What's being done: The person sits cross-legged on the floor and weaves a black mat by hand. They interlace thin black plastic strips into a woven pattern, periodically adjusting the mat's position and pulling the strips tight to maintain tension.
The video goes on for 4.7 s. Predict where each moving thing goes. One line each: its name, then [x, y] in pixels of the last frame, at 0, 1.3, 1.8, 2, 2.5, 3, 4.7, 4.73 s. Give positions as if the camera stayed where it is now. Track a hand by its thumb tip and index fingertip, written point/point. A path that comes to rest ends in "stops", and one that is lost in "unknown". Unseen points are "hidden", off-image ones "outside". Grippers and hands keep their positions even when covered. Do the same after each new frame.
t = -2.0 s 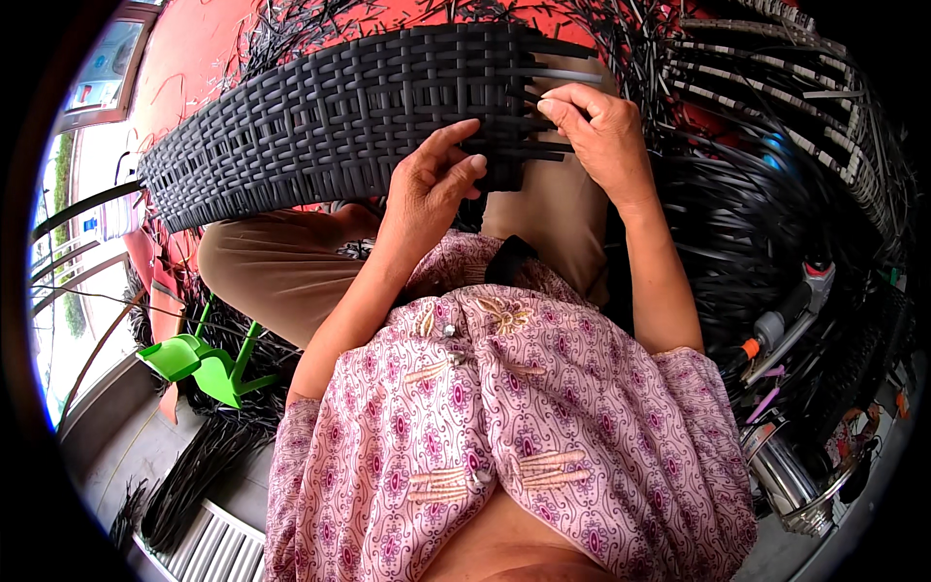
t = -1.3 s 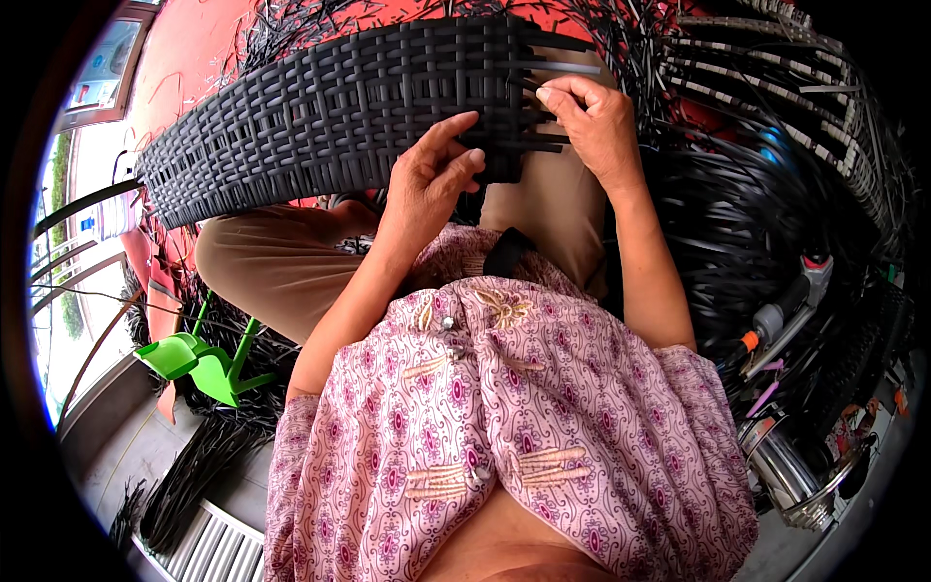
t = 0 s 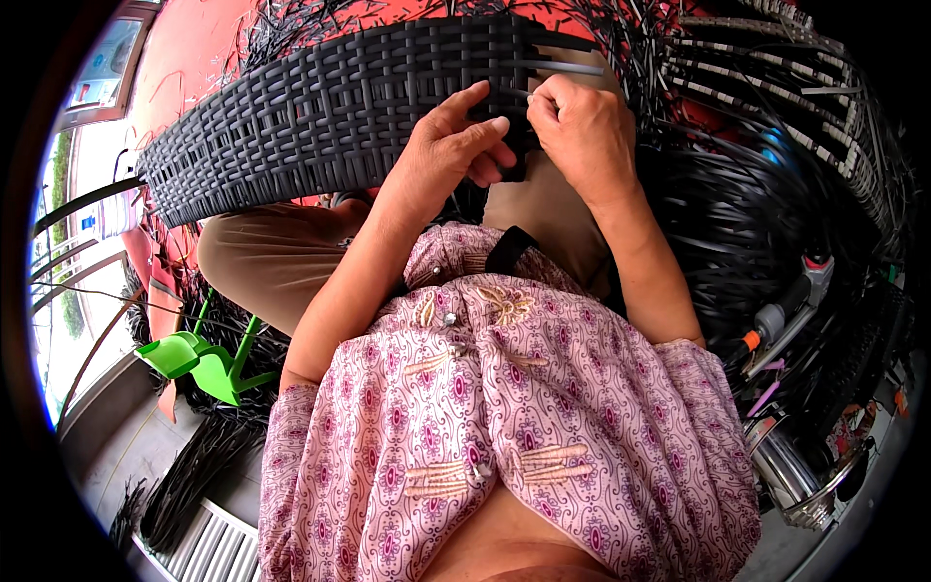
black woven mat: [346, 115] [354, 110] [338, 116] [328, 117] [337, 114] [340, 114] [309, 124] [311, 123]
thin black plastic strip: [521, 95] [503, 95] [477, 101] [454, 120] [461, 88] [458, 88] [382, 84] [388, 83]
left hand: [503, 122]/[486, 91] [482, 98]/[482, 87] [449, 103]/[443, 101] [438, 127]/[436, 120] [448, 88]/[430, 92] [443, 87]/[435, 89] [358, 88]/[366, 86] [366, 89]/[369, 87]
right hand: [535, 95]/[546, 104] [518, 89]/[530, 87] [504, 102]/[524, 97] [460, 114]/[463, 93] [470, 86]/[477, 82] [469, 90]/[474, 86] [402, 95]/[405, 85] [408, 93]/[412, 85]

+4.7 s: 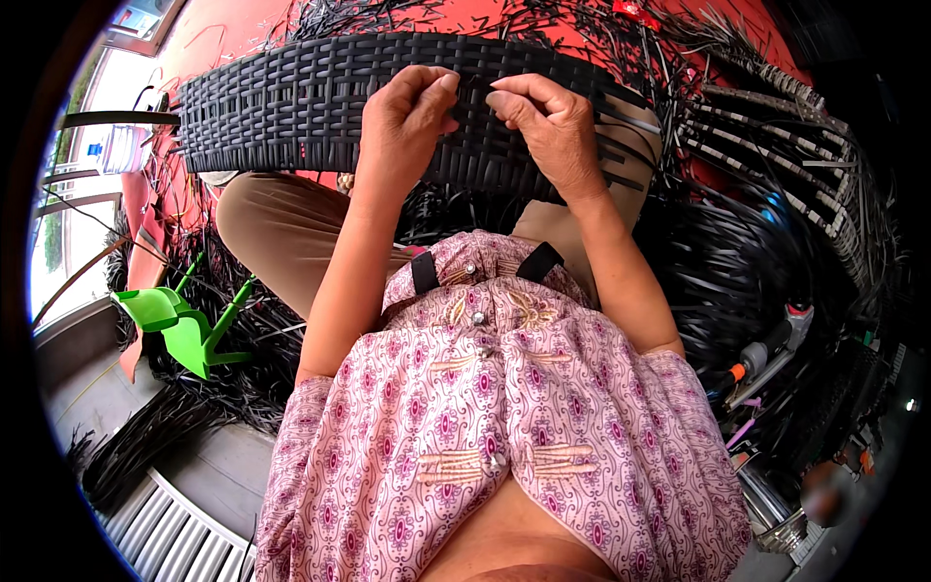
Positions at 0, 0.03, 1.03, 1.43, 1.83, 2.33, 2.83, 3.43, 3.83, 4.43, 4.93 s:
black woven mat: [396, 99] [395, 99] [396, 105] [392, 107] [386, 109] [388, 109] [393, 112] [399, 111] [398, 113] [390, 110] [374, 118]
thin black plastic strip: [474, 84] [477, 86] [481, 102] [479, 103] [477, 106] [445, 94] [442, 89] [447, 103] [444, 106] [430, 109] [356, 98]
left hand: [454, 81]/[457, 82] [456, 85]/[455, 84] [469, 102]/[462, 98] [469, 106]/[463, 94] [467, 110]/[461, 100] [417, 96]/[418, 100] [416, 94]/[410, 95] [434, 102]/[427, 104] [433, 104]/[427, 104] [420, 104]/[418, 107] [341, 99]/[342, 104]
right hand: [491, 100]/[493, 92] [495, 100]/[497, 94] [491, 103]/[495, 106] [488, 101]/[491, 100] [489, 103]/[494, 107] [478, 116]/[479, 85] [463, 86]/[460, 92] [457, 106]/[464, 106] [453, 105]/[462, 108] [440, 116]/[452, 108] [370, 107]/[373, 93]

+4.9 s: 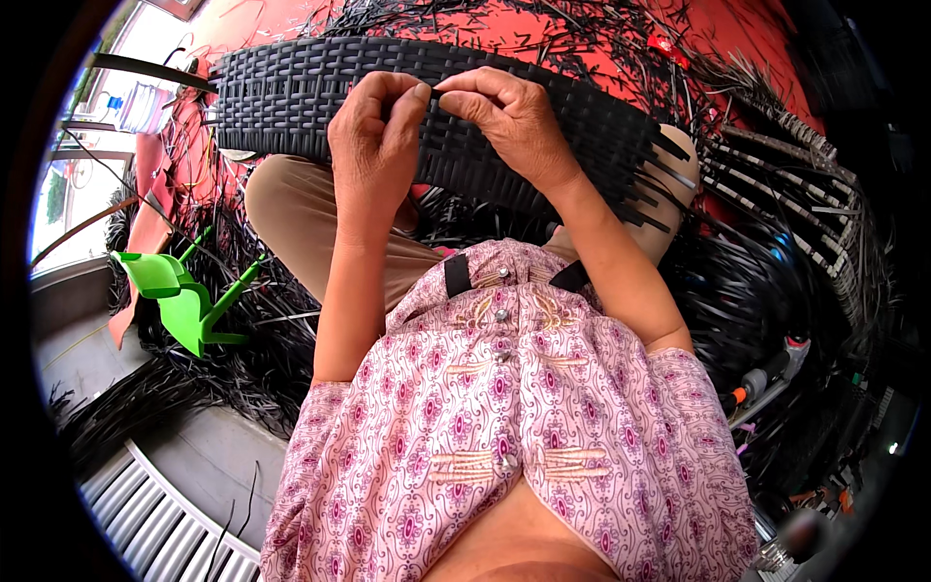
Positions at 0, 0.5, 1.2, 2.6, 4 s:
black woven mat: [448, 113] [451, 115] [450, 118] [443, 120] [428, 120]
thin black plastic strip: [433, 90] [475, 111] [460, 109] [455, 119] [428, 112]
left hand: [420, 87]/[418, 93] [460, 107]/[444, 107] [450, 108]/[444, 106] [446, 124]/[445, 121] [412, 108]/[404, 111]
right hand: [447, 102]/[448, 89] [487, 109]/[491, 111] [469, 110]/[475, 115] [463, 127]/[469, 120] [438, 114]/[443, 112]

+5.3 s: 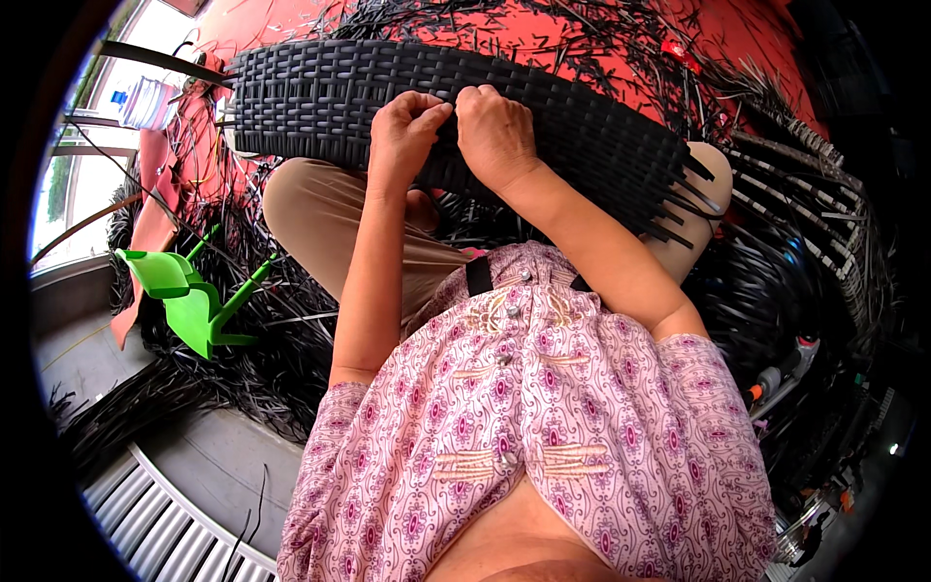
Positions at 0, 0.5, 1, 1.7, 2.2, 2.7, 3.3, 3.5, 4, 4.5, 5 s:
black woven mat: [468, 122] [460, 118] [459, 120] [457, 120] [455, 115] [452, 114] [454, 116] [456, 117] [463, 125] [512, 133] [491, 132]
thin black plastic strip: [454, 103] [387, 94] [426, 99] [414, 100] [413, 98] [414, 101] [414, 100] [413, 101] [687, 175] [702, 209] hidden
left hand: [444, 105]/[439, 108] [370, 90]/[369, 95] [413, 98]/[398, 102] [402, 95]/[397, 101] [405, 99]/[403, 97] [406, 104]/[404, 98] [406, 104]/[402, 101] [404, 100]/[401, 99] [286, 85]/[284, 87] [245, 89]/[247, 87] [229, 90]/[233, 86]
right hand: [466, 112]/[469, 111] [407, 101]/[406, 76] [434, 96]/[440, 92] [424, 108]/[427, 104] [424, 99]/[427, 98] [423, 101]/[426, 101] [419, 103]/[421, 83] [416, 109]/[422, 84] [669, 161]/[694, 151] [749, 209]/[747, 196] [628, 208]/[624, 196]

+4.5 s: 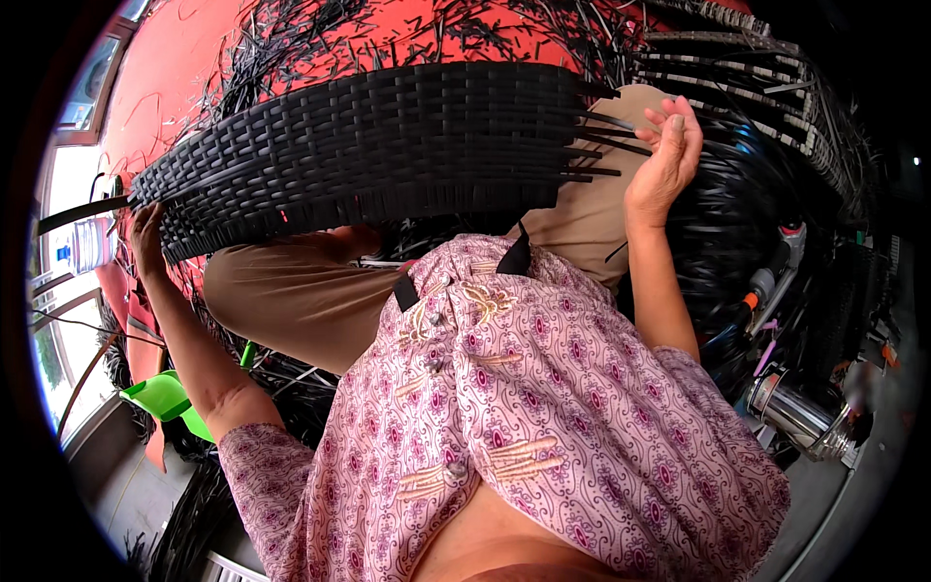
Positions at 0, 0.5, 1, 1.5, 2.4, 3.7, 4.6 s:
black woven mat: [386, 145] [380, 143] [431, 70] [472, 104] [455, 108] [474, 102] [491, 104]
thin black plastic strip: [618, 134] hidden hidden hidden [338, 259] [457, 97] [448, 102]
left hand: [155, 209]/[157, 205] [145, 213]/[147, 207] [207, 173]/[209, 178] [251, 211]/[252, 216] [335, 271]/[318, 272] [447, 100]/[427, 107] [430, 103]/[418, 108]
right hand: [671, 115]/[665, 100] [537, 165]/[533, 151] [662, 56]/[638, 58] [683, 81]/[694, 107] [368, 267]/[353, 238] [467, 87]/[472, 93] [463, 101]/[466, 98]

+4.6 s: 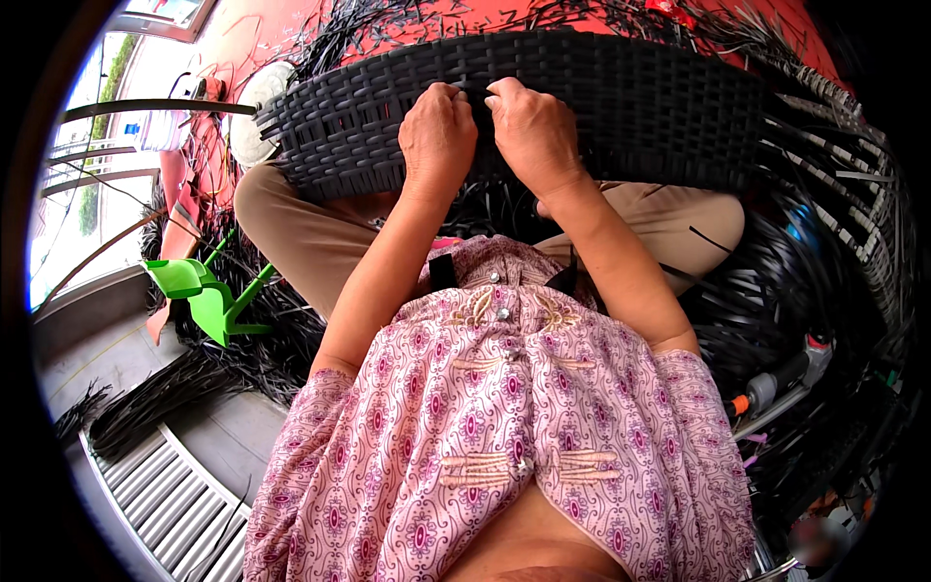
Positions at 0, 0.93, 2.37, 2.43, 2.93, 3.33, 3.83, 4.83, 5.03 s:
black woven mat: [521, 108] [521, 103] [499, 103] [501, 103] [503, 107] [502, 108] [488, 108] stops
thin black plastic strip: [479, 96] [474, 96] [440, 96] [440, 95] [435, 102] [434, 106] [419, 115] [391, 113] [389, 114]
left hand: [462, 93]/[454, 95] [462, 101]/[463, 95] [433, 101]/[417, 105] [433, 99]/[417, 106] [423, 106]/[417, 106] [424, 107]/[422, 108] [397, 118]/[398, 122] [379, 114]/[379, 117] [379, 116]/[378, 117]
right hand: [490, 98]/[496, 96] [486, 94]/[491, 95] [445, 95]/[443, 83] [447, 95]/[445, 84] [450, 102]/[449, 100] [445, 104]/[447, 104] [433, 112]/[430, 91] [399, 112]/[403, 113] [398, 114]/[399, 114]

